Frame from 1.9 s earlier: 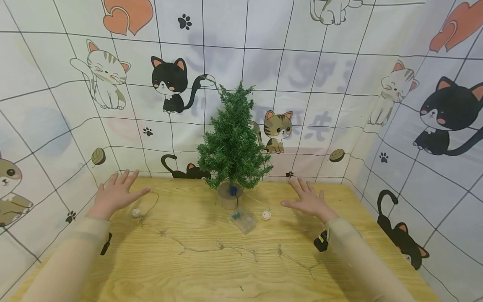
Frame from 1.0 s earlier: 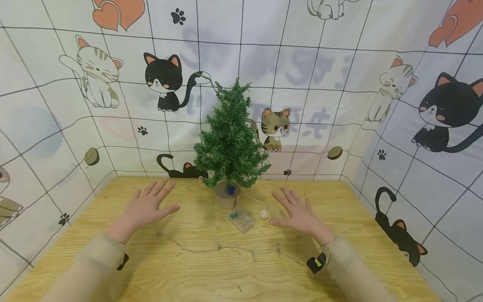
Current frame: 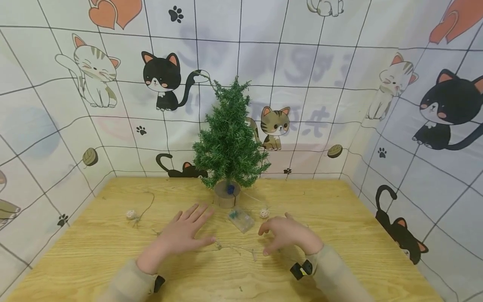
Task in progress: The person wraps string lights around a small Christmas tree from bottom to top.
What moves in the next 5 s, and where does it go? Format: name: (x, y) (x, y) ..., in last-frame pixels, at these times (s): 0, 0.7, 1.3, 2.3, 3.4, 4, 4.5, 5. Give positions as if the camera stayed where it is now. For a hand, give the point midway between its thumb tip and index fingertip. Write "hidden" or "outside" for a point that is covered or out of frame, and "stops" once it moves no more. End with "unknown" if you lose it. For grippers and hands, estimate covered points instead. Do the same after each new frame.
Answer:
string lights with white rattan balls: (223, 247) (229, 248) (236, 245) (236, 236) (229, 211) (219, 206) (211, 206) (213, 230)
left hand: (218, 224) (224, 247) (231, 248) (235, 243) (220, 218) (193, 202) (171, 197) (180, 229)
right hand: (264, 244) (271, 257) (262, 250) (247, 238) (260, 215) stops

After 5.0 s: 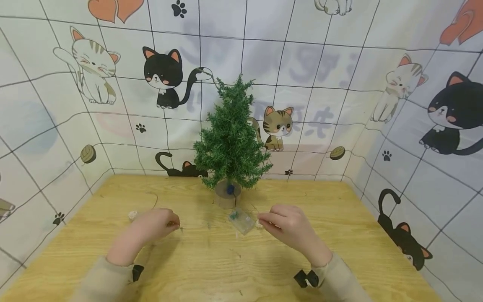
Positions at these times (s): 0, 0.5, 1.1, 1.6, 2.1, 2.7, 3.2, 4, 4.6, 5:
string lights with white rattan balls: (214, 232) (219, 245) (232, 254) (220, 245) (207, 223) (200, 176) (212, 140) (236, 142) (230, 145) (217, 137)
left hand: (179, 231) (204, 229) (239, 260) (208, 246) (189, 224) (180, 178) (200, 144) (229, 146) (220, 145) (199, 132)
right hand: (261, 220) (258, 225) (247, 245) (244, 251) (248, 234) (246, 181) (258, 150) (275, 150) (279, 150) (279, 154)

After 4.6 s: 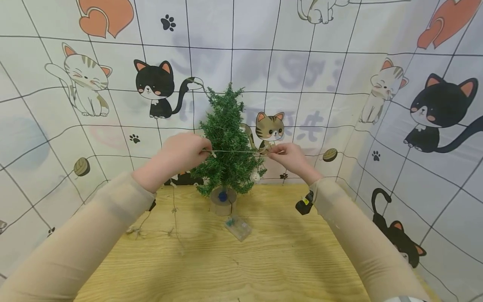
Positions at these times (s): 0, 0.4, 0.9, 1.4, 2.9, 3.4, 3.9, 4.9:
string lights with white rattan balls: (223, 152) (210, 145) (199, 133) (186, 130) (195, 131) (193, 135) (194, 143) (207, 104)
left hand: (213, 153) (192, 141) (167, 106) (163, 112) (170, 105) (169, 114) (169, 114) (184, 86)
right hand: (271, 155) (271, 158) (269, 161) (276, 154) (257, 181) (254, 194) (258, 199) (274, 176)

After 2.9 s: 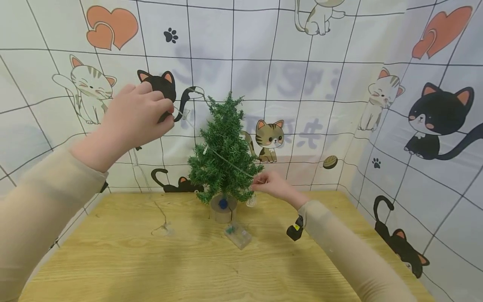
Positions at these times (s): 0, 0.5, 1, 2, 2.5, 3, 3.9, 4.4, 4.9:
string lights with white rattan balls: (195, 138) (193, 143) (194, 150) (207, 113) (214, 70) (225, 58) (225, 86) (221, 87) (229, 72)
left hand: (171, 114) (170, 123) (170, 123) (184, 96) (198, 62) (206, 52) (216, 80) (209, 84) (218, 70)
right hand: (257, 189) (253, 201) (257, 207) (273, 183) (287, 153) (280, 149) (283, 154) (279, 153) (279, 151)

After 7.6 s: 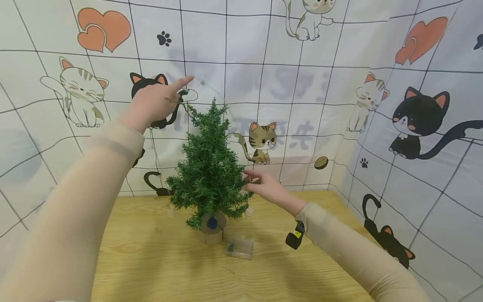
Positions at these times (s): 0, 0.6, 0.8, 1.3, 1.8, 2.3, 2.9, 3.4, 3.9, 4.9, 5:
string lights with white rattan balls: (204, 83) (205, 74) (206, 77) (198, 111) (190, 140) (176, 144) (148, 160) (153, 177) (164, 180) (155, 208) (159, 214)
left hand: (190, 84) (194, 81) (196, 82) (191, 109) (187, 126) (163, 145) (129, 153) (137, 176) (160, 185) (166, 212) (169, 223)
right hand: (247, 178) (251, 146) (256, 137) (264, 142) (259, 162) (253, 172) (258, 175) (243, 174) (182, 187) (158, 200) (165, 206)

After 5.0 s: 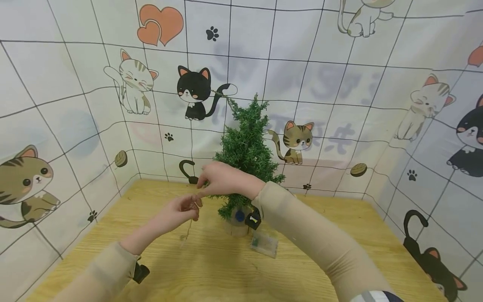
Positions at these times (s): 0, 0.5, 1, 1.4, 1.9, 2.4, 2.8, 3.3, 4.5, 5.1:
string lights with white rattan balls: (195, 200) (178, 206) (154, 191) (157, 182) (174, 169) (185, 189) (192, 192) (206, 173) (225, 170) (236, 169)
left hand: (202, 210) (161, 224) (115, 201) (108, 180) (125, 172) (139, 186) (147, 189) (156, 168) (195, 157) (210, 150)
right hand: (201, 194) (206, 188) (202, 192) (210, 185) (232, 176) (240, 201) (244, 204) (254, 187) (262, 183) (273, 180)

